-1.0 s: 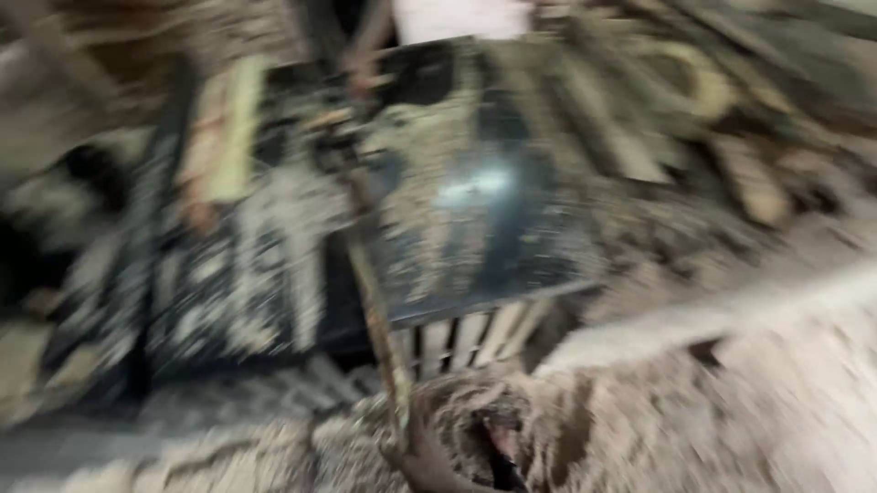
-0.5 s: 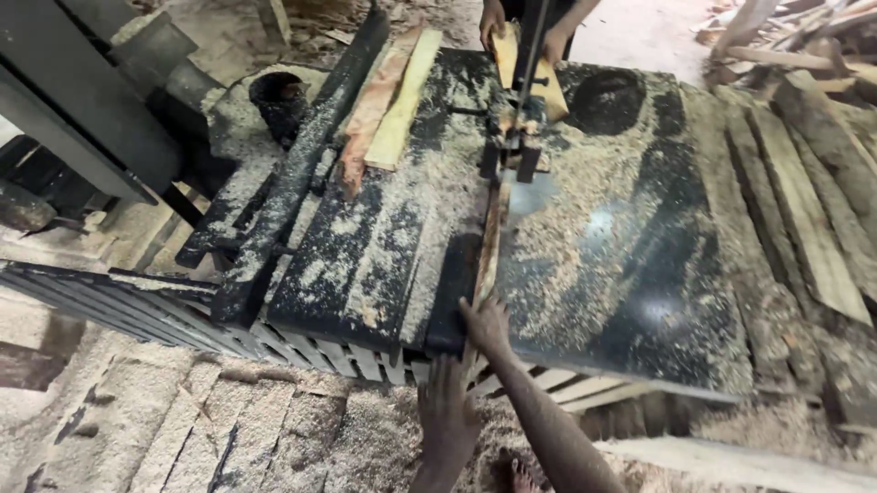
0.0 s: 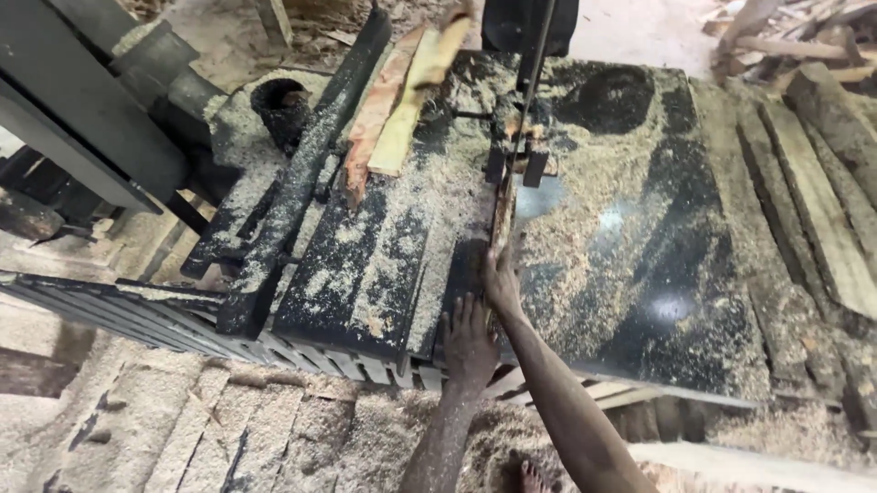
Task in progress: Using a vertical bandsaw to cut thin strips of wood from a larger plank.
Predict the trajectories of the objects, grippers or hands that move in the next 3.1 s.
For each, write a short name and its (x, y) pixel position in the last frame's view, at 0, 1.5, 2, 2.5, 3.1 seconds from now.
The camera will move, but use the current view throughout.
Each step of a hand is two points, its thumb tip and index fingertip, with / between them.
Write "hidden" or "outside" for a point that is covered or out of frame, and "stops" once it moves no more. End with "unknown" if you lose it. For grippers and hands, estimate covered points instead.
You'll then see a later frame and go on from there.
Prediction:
thin yellowish wood plank with bark edge: (503, 219) (638, 159) stops
long pale wood plank: (822, 208) (729, 233) (518, 416) (483, 337) (492, 264)
left hand: (497, 329)/(476, 299) (552, 369)/(513, 347) outside outside (501, 382)/(471, 334)
right hand: (488, 260)/(511, 257) (697, 321)/(728, 304) outside/(542, 430) (467, 393)/(510, 340) (496, 284)/(500, 283)

